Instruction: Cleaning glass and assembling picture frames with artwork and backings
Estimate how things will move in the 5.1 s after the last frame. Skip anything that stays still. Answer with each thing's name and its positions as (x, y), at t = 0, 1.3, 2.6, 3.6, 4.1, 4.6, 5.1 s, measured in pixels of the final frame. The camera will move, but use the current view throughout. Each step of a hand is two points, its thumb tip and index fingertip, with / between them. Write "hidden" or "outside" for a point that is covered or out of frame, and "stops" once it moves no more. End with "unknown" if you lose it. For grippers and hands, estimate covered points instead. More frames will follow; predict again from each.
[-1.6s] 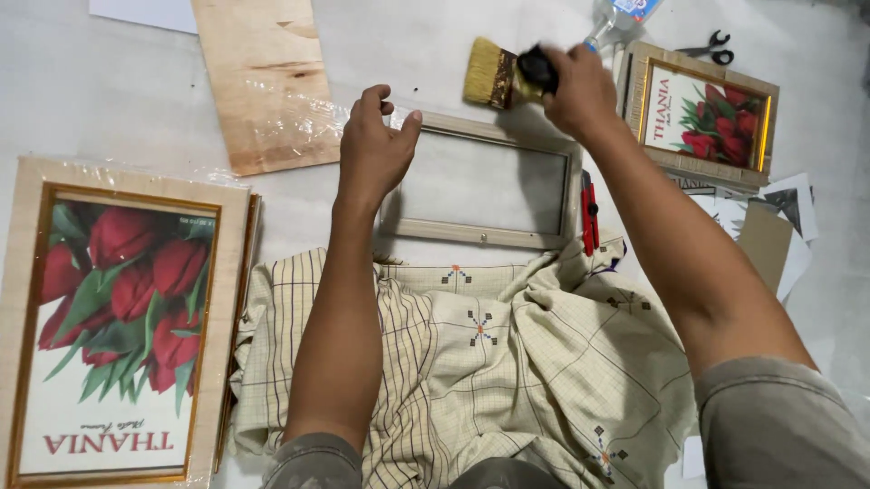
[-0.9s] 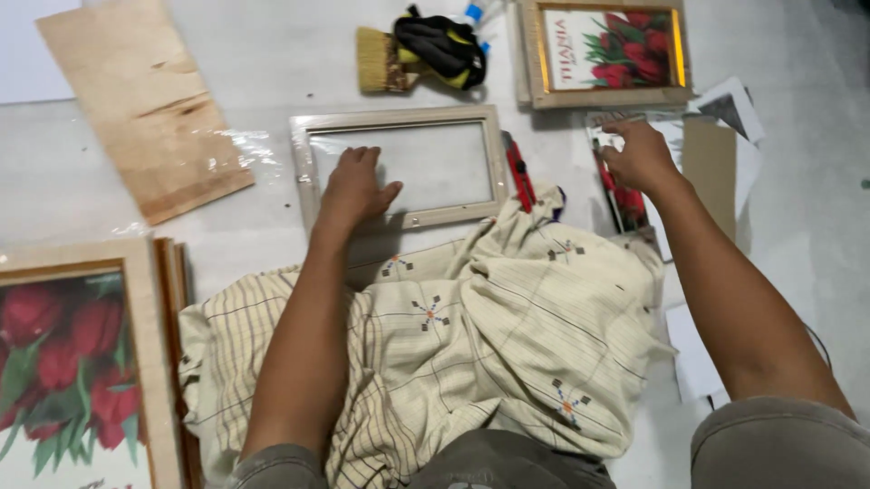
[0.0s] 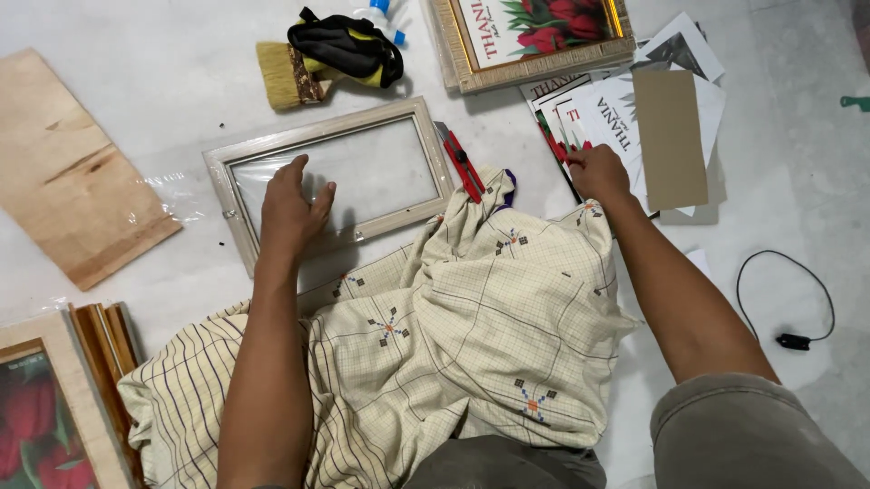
brown cardboard sheet: hidden hidden (576, 165) (304, 183) (235, 136) (256, 126) (298, 167)
pale grey card sheet: hidden hidden (552, 172) (524, 167) stops
left hand: (331, 187)/(305, 159) (330, 190)/(305, 163) (325, 187)/(300, 159) (314, 193)/(312, 168) (244, 173)/(248, 154) (212, 172)/(214, 150) (235, 208)/(236, 210)
right hand: (577, 168)/(568, 159) (569, 183)/(575, 170) (605, 191)/(605, 177) (417, 145)/(378, 126) (406, 94)/(426, 65) (390, 106)/(408, 103) (410, 157)/(413, 158)

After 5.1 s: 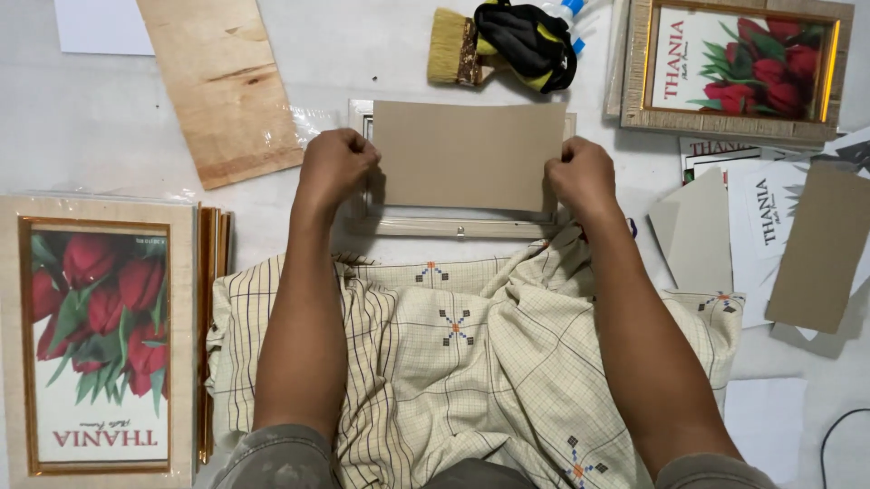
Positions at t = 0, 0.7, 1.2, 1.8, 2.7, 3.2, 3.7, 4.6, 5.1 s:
clear plastic film: (306, 129) (306, 129) (306, 129) (306, 129) (305, 135) (440, 149) (490, 155) (506, 150) (557, 163)
left hand: (377, 164)/(376, 165) (427, 194)/(417, 136) (424, 212)/(419, 145) (400, 158)/(379, 111) (299, 132)/(290, 135) (499, 171)/(501, 143) (495, 178)/(499, 142) (479, 171)/(468, 139) (468, 144)/(465, 123)
right hand: (554, 169)/(556, 170) (539, 179)/(558, 142) (522, 195)/(539, 142) (518, 194)/(539, 144) (535, 143)/(562, 104) (587, 107)/(615, 83) (593, 89)/(608, 72) (591, 97)/(602, 76) (587, 105)/(598, 85)

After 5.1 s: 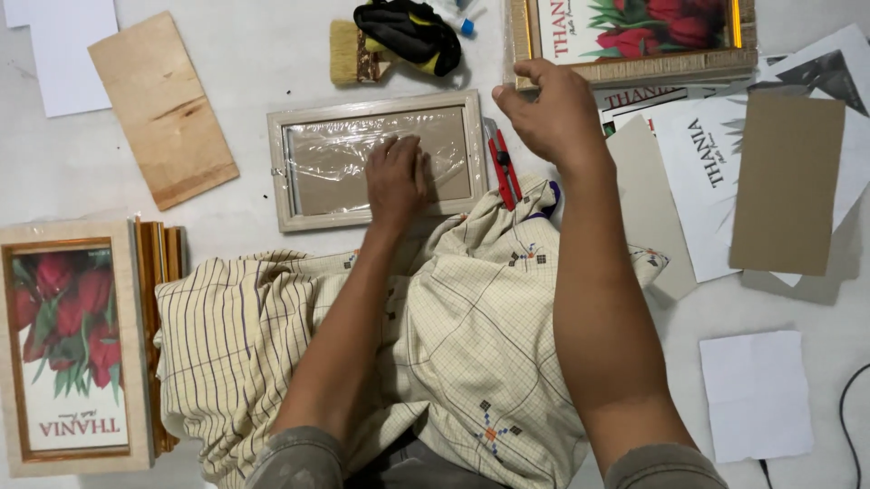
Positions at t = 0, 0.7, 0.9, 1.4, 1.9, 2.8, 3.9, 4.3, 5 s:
plywood backing board: (163, 110) (163, 110) (163, 110) (163, 110) (168, 116) (198, 107) (355, 136) (330, 134) (387, 185)
clear plastic film: (367, 149) (365, 156) (342, 163) (246, 201) (246, 201) (246, 201) (246, 201) hidden hidden
left hand: (422, 156)/(416, 138) (449, 180)/(442, 144) (442, 185)/(439, 131) (245, 161)/(176, 167) (258, 176)/(175, 182) (268, 150)/(252, 148) (303, 166)/(292, 151) (280, 182)/(288, 167) (332, 174)/(325, 163)
right hand: (501, 94)/(520, 73) (496, 103)/(516, 80) (503, 109)/(522, 87) (510, 129)/(531, 107) (523, 146)/(545, 118) (520, 158)/(542, 129) (538, 118)/(539, 100) (532, 117)/(525, 80) (498, 180)/(525, 164)

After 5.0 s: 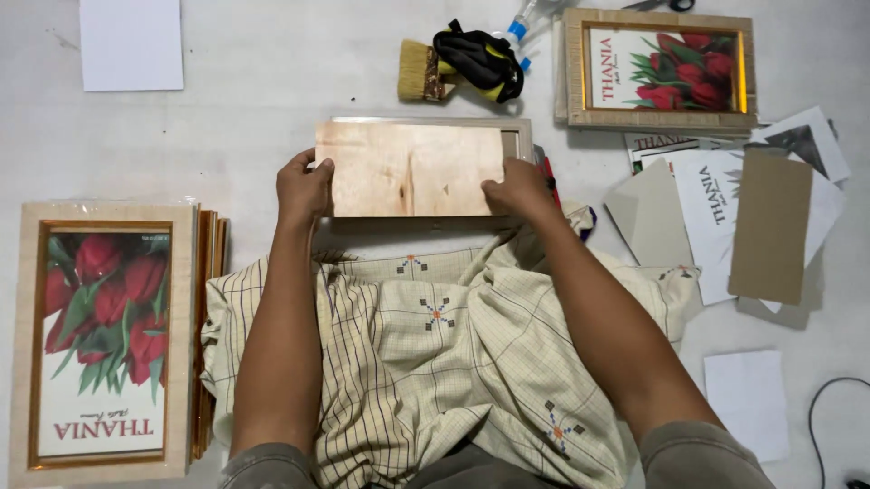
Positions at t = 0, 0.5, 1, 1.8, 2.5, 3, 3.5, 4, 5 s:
plywood backing board: (411, 170) (403, 169) (382, 160) (378, 169) (395, 177) (407, 175) (419, 176) (422, 173) (423, 170)
left hand: (332, 165)/(322, 155) (326, 163)/(318, 153) (294, 158)/(288, 147) (296, 164)/(287, 154) (353, 179)/(307, 168) (364, 177)/(319, 167) (355, 182)/(331, 170) (353, 186)/(338, 177) (365, 193)/(349, 160)
right hand: (485, 186)/(504, 177) (480, 190)/(495, 187) (492, 190)/(536, 164) (495, 190)/(531, 168) (497, 189)/(532, 166) (483, 191)/(533, 162) (492, 190)/(522, 144) (496, 190)/(510, 149) (481, 197)/(492, 165)

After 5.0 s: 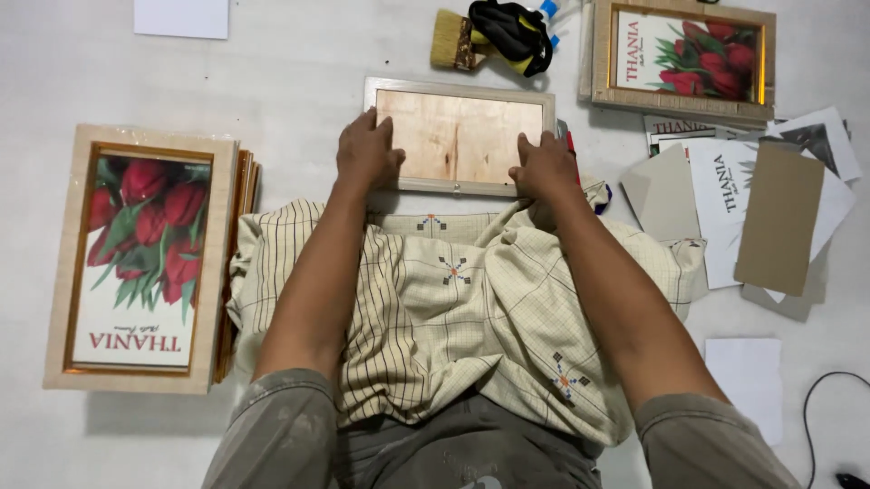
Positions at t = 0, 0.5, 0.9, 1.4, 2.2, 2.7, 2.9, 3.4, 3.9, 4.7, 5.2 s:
left hand: (400, 155)/(387, 122) (387, 164)/(364, 119) (386, 164)/(364, 122) (387, 164)/(365, 122) (416, 171)/(397, 133) (415, 171)/(396, 126) (419, 175)/(398, 109) (413, 181)/(402, 112) (410, 181)/(404, 111) (413, 189)/(415, 168) (339, 144)/(328, 139)
right hand: (511, 169)/(523, 140) (515, 173)/(520, 143) (543, 168)/(541, 152) (541, 165)/(538, 160) (509, 190)/(525, 159) (504, 178)/(515, 102) (509, 182)/(513, 113) (507, 181)/(512, 131) (492, 190)/(505, 116) (506, 186)/(511, 111) (508, 187)/(518, 116)

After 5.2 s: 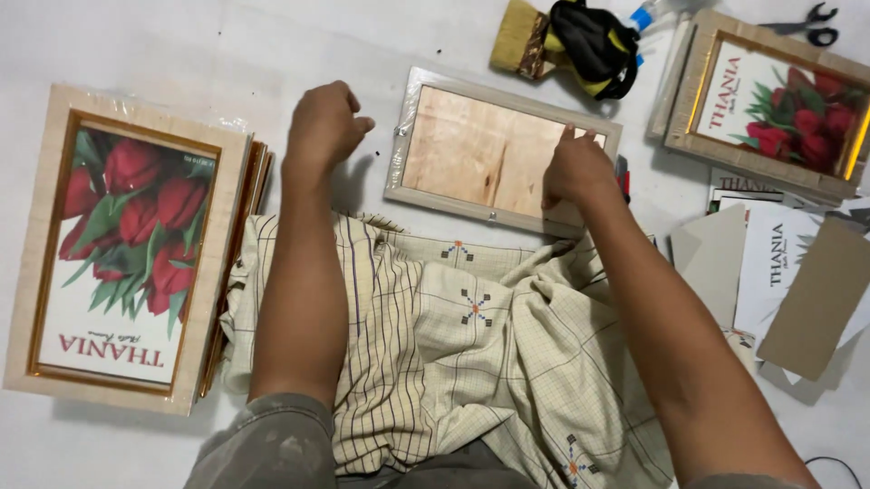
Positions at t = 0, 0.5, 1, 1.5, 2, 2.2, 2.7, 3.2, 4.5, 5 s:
black and yellow cloth: (594, 48) (594, 48) (594, 48) (594, 48) (594, 48) (594, 48) (594, 48) (594, 48) (604, 15) (591, 16)
left hand: (368, 126)/(355, 115) (384, 154)/(372, 150) (373, 156)/(369, 152) (378, 157)/(367, 153) (397, 147)/(384, 146) (425, 101)/(423, 93) (442, 60)/(438, 60) (434, 110)/(422, 111) (417, 145)/(400, 130) (421, 146)/(403, 130)
right hand: (546, 206)/(577, 125) (560, 200)/(579, 134) (552, 202)/(576, 134) (549, 204)/(575, 129) (545, 206)/(576, 131) (549, 211)/(573, 129) (550, 219)/(569, 142) (569, 181)/(574, 140) (574, 85)/(593, 53) (593, 82)/(604, 65)

